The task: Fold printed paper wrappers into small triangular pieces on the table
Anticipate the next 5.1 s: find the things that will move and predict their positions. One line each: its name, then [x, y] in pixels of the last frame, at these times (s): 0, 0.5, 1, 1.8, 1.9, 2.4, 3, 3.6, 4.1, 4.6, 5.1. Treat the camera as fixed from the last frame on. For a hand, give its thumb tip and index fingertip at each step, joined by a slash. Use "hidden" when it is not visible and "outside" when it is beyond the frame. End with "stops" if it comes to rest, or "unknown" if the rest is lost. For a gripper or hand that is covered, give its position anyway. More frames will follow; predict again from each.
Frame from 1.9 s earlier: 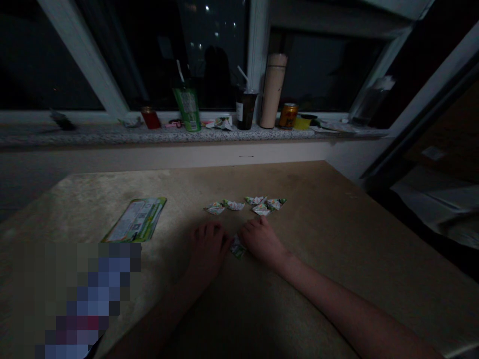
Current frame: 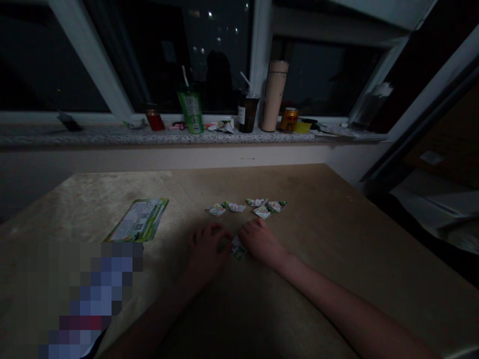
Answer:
left hand: [228, 244]/[231, 239] [251, 280]/[242, 248] [250, 284]/[244, 249] [253, 287]/[245, 246] [254, 287]/[246, 246] [255, 287]/[247, 246] [246, 280]/[247, 247] [243, 266]/[244, 245] [238, 256]/[243, 242] [239, 257]/[238, 234] [233, 246]/[236, 236]
right hand: [243, 239]/[243, 239] [243, 238]/[244, 240] [243, 239]/[244, 240] [250, 245]/[259, 242] [249, 246]/[256, 242] [250, 246]/[253, 244] [251, 246]/[255, 243] [251, 247]/[250, 241] [252, 247]/[251, 244] [246, 242]/[246, 241] [243, 243]/[244, 243]

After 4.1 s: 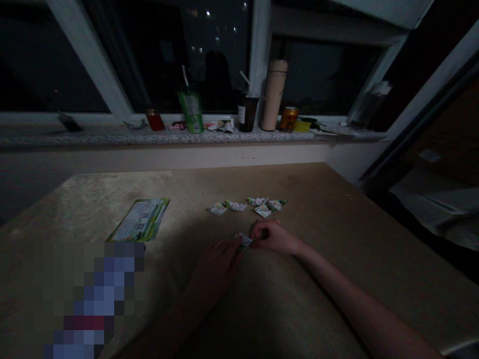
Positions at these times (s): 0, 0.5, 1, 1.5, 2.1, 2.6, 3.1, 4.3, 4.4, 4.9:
left hand: [240, 254]/[244, 240] [240, 255]/[240, 232] [234, 244]/[238, 235] [231, 247]/[236, 240] [231, 253]/[239, 243] [230, 256]/[238, 254] [227, 252]/[238, 252] [227, 240]/[226, 241] stops
right hand: [253, 246]/[253, 242] [247, 240]/[247, 239] [245, 241]/[246, 241] [247, 238]/[248, 238] [247, 248]/[243, 246] [245, 257]/[243, 249] [246, 261]/[242, 250] [240, 239]/[244, 241] stops

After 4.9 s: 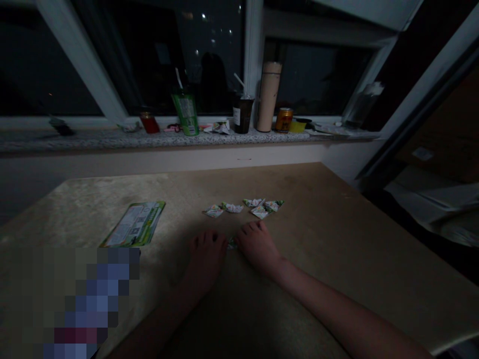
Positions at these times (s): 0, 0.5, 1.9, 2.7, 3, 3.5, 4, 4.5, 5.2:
left hand: [223, 243]/[223, 242] [221, 245]/[217, 241] [236, 263]/[237, 239] [249, 287]/[240, 246] [249, 282]/[241, 248] [250, 280]/[242, 247] [243, 277]/[239, 248] [239, 280]/[239, 250] [237, 280]/[236, 254]
right hand: [237, 239]/[240, 240] [237, 238]/[238, 235] [236, 238]/[237, 236] [243, 246]/[243, 239] [245, 246]/[246, 239] [247, 245]/[242, 240] [245, 245]/[240, 242] [244, 269]/[235, 249] [240, 277]/[231, 248]

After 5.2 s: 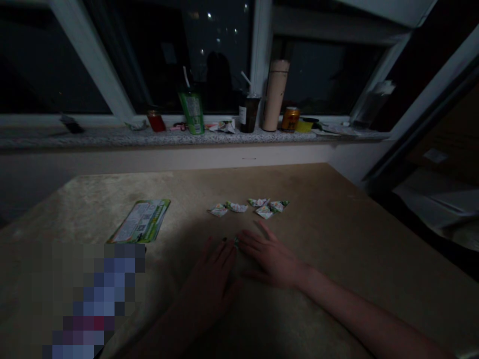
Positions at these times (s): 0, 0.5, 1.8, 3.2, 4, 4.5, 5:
left hand: [241, 279]/[240, 253] [240, 280]/[241, 249] [250, 287]/[231, 249] [238, 251]/[242, 239] [239, 254]/[241, 244] stops
right hand: [245, 277]/[236, 248] [248, 265]/[237, 249] [255, 252]/[249, 251] [244, 249]/[241, 243] [244, 252]/[237, 243] [246, 253]/[238, 245] [248, 255]/[238, 245]

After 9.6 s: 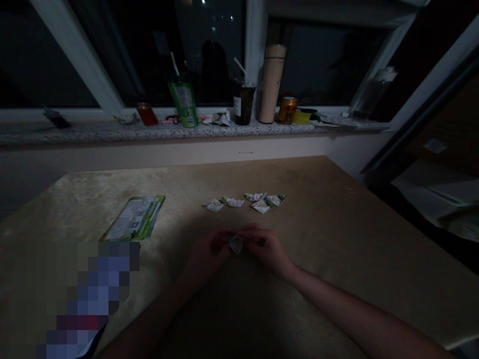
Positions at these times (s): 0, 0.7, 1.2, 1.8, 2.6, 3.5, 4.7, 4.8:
green and white folded paper wrapper: [236, 243] [239, 242] [241, 241] [236, 238] [236, 247] [243, 257] [242, 244] [241, 245]
left hand: [229, 247]/[235, 234] [242, 246]/[244, 240] [249, 252]/[249, 246] [242, 249]/[242, 247] [248, 255]/[247, 275] [253, 263]/[246, 287] [237, 245]/[239, 260] [235, 245]/[239, 257]
right hand: [245, 244]/[235, 238] [245, 249]/[238, 246] [251, 245]/[247, 247] [249, 236]/[247, 238] [240, 243]/[244, 260] [240, 239]/[246, 268] [234, 254]/[245, 273] [235, 256]/[247, 272]

